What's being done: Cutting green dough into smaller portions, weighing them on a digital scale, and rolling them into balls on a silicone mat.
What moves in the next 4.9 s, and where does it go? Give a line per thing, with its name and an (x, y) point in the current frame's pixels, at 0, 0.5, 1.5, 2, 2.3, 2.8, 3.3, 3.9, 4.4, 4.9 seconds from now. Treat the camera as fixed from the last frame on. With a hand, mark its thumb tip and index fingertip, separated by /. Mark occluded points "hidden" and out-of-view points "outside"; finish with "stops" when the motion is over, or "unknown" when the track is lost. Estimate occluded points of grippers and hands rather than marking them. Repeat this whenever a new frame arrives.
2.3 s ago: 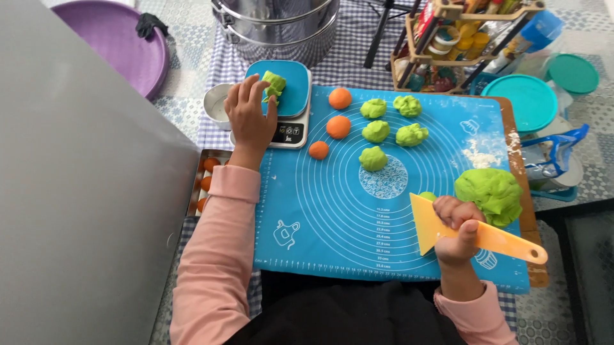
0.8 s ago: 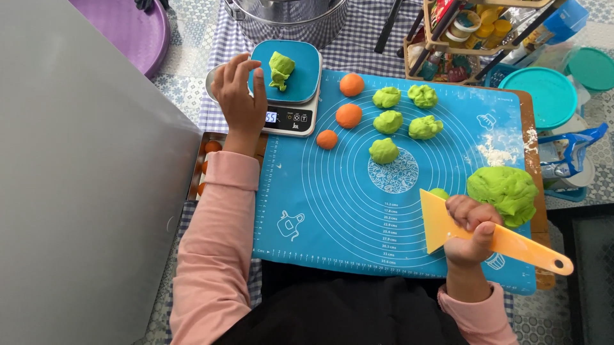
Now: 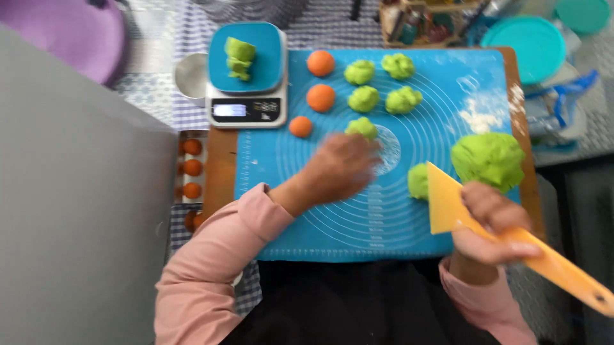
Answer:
yellow-orange plastic dough scraper: (504, 233) (459, 221) (474, 231) (483, 204) (424, 170) (408, 179) (410, 175) (409, 179) stops
small green dough sliver: hidden hidden (408, 180) (397, 183) (364, 164) (367, 153) stops
tiny green dough bit: hidden hidden hidden hidden hidden hidden hidden (306, 93) (267, 75) (250, 69)
left hand: (370, 168)/(380, 161) (383, 202)/(384, 192) (381, 208)/(408, 184) (388, 189)/(393, 184) (369, 171)/(361, 162) (362, 164)/(353, 165) (359, 166)/(352, 165) (307, 103)/(303, 98) (268, 79)/(260, 84) (252, 74)/(245, 77)
right hand: (532, 252)/(491, 226) (463, 243)/(439, 218) (504, 244)/(462, 227) (506, 201)/(476, 205) (439, 178)/(409, 174) (415, 189)/(396, 184) (418, 184)/(397, 183) (424, 191)/(401, 184) stops

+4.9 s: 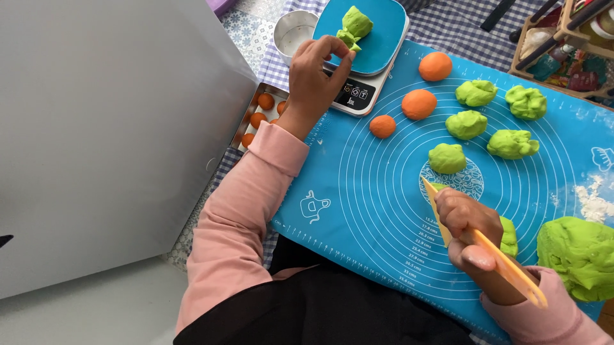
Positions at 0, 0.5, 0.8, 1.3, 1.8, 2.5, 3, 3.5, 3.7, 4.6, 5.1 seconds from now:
yellow-orange plastic dough scraper: (476, 239) (475, 238) (479, 241) (474, 238) (475, 242) (472, 244) (468, 240) (448, 235) (457, 242) (475, 246) (469, 236)
lumpy green dough portion: (355, 26) (355, 26) (355, 26) (357, 26) (355, 28) (351, 30) (351, 30) (351, 30) (355, 32) (375, 43) (416, 158)
tiny green dough bit: (354, 48) (347, 48) (352, 7) hidden hidden hidden hidden hidden hidden hidden hidden
left hand: (353, 54)/(345, 55) (348, 48)/(341, 51) (349, 10)/(345, 18) (363, 23)/(356, 23) (345, 17)/(343, 16) (330, 12)/(334, 13) (299, 6)/(312, 10) (341, 19)/outside (389, 36)/(375, 18) outside/(368, 20) (433, 160)/(440, 137)
right hand: (486, 263)/(458, 237) (485, 263)/(458, 237) (486, 267)/(460, 238) (484, 271)/(448, 235) (483, 266)/(457, 238) (478, 268)/(454, 238) (482, 267)/(455, 240) (458, 263)/(441, 235) (461, 269)/(445, 240) (482, 274)/(455, 243) (474, 268)/(443, 233)

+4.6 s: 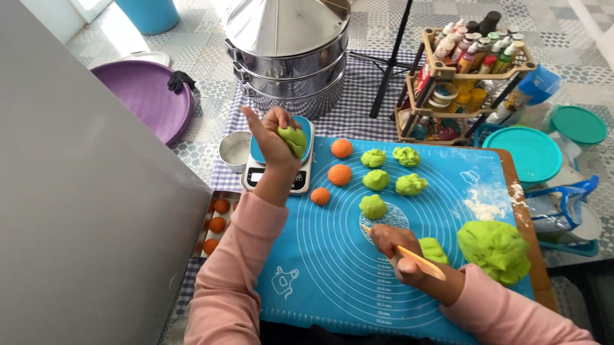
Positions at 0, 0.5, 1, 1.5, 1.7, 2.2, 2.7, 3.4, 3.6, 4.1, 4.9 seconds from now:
lumpy green dough portion: (292, 141) (351, 209) (345, 206) (346, 200) (348, 203) (340, 204) (352, 201) (342, 203) (348, 211) stops
left hand: (244, 112)/(282, 129) (361, 207)/(360, 189) (348, 183)/(358, 199) (362, 203)/(349, 184) (355, 210)/(361, 186) (360, 195)/(356, 206) (354, 195)/(360, 186) (357, 190)/(356, 213) (343, 191)/(355, 214) (363, 202)/(359, 187) (364, 207)/(354, 188)

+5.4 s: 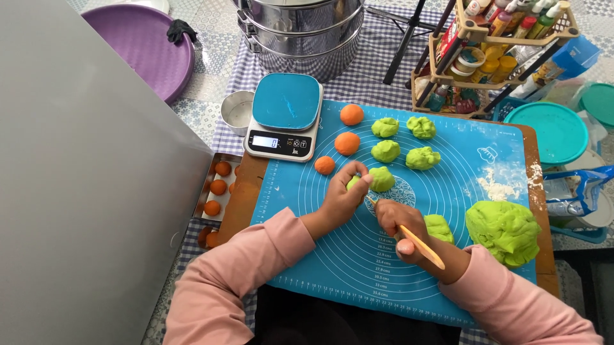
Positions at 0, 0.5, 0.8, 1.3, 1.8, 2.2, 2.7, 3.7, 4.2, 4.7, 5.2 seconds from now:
yellow-orange plastic dough scraper: (403, 231) (404, 232) (404, 232) (405, 233) (404, 233) (461, 238) (507, 216) (556, 225) stops
lumpy green dough portion: (354, 183) (356, 183) (355, 186) (360, 177) (342, 175) (348, 175) (369, 180) (431, 201) stops
oblong green dough chunk: (437, 229) (437, 229) (437, 229) (437, 229) (437, 229) (437, 229) (437, 229) (437, 229) (437, 229) (447, 239) (442, 258)
left hand: (369, 177)/(370, 179) (373, 178)/(374, 176) (375, 176)/(368, 196) (369, 176)/(361, 160) (363, 164)/(356, 178) (373, 175)/(364, 162) (373, 195)/(377, 163) (379, 220)/(377, 200) (375, 211)/(380, 206) (432, 232)/(451, 226) (428, 263)/(452, 249)
right hand: (411, 254)/(389, 237) (411, 255)/(389, 238) (414, 257)/(388, 238) (409, 255)/(390, 239) (411, 257)/(391, 239) (483, 265)/(438, 242) (486, 248)/(483, 211) (564, 259)/(519, 213) stops

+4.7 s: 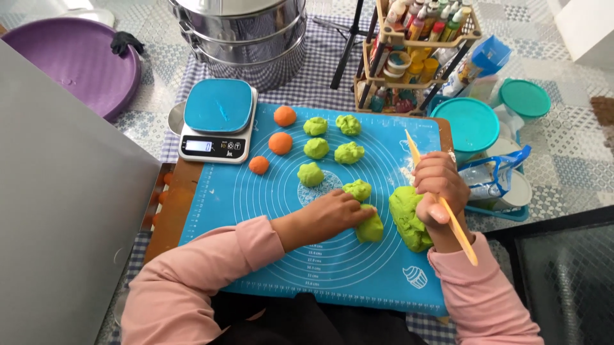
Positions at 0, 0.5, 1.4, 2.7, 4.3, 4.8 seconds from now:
yellow-orange plastic dough scraper: (440, 198) (440, 200) (370, 236) (361, 225) (354, 222) (354, 222)
oblong green dough chunk: (369, 224) (363, 242) (331, 228) (330, 230) (217, 110) (220, 106)
left hand: (355, 219)/(370, 211) (351, 247)/(370, 232) (339, 235)/(333, 226) (337, 239)/(330, 223) (220, 126)/(213, 102) (223, 116)/(214, 99)
right hand: (441, 227)/(416, 192) (442, 228)/(416, 193) (378, 245)/(370, 235) (380, 247)/(353, 225) (373, 247)/(350, 226) (373, 247)/(351, 227)

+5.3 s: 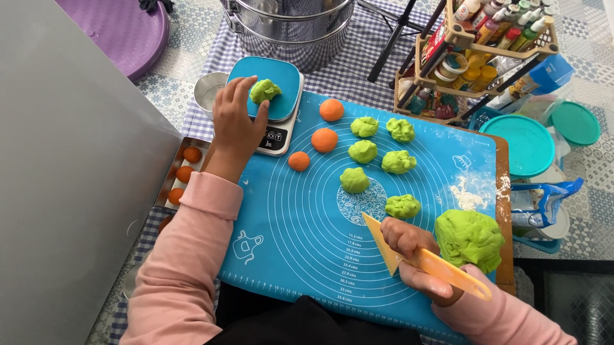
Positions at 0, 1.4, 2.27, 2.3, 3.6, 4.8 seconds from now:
yellow-orange plastic dough scraper: (418, 256) (404, 273) (346, 270) (346, 270) (401, 292) (468, 250)
left hand: (266, 101)/(257, 80) (365, 239)/(363, 220) (356, 236)/(358, 220) (356, 236)/(357, 220) (365, 239)/(353, 228) (376, 248)/(389, 190)
right hand: (447, 293)/(408, 256) (551, 195)/(489, 200) (545, 182)/(494, 200) (545, 183)/(494, 199) (380, 220)/(383, 227) (458, 241)/(435, 242)

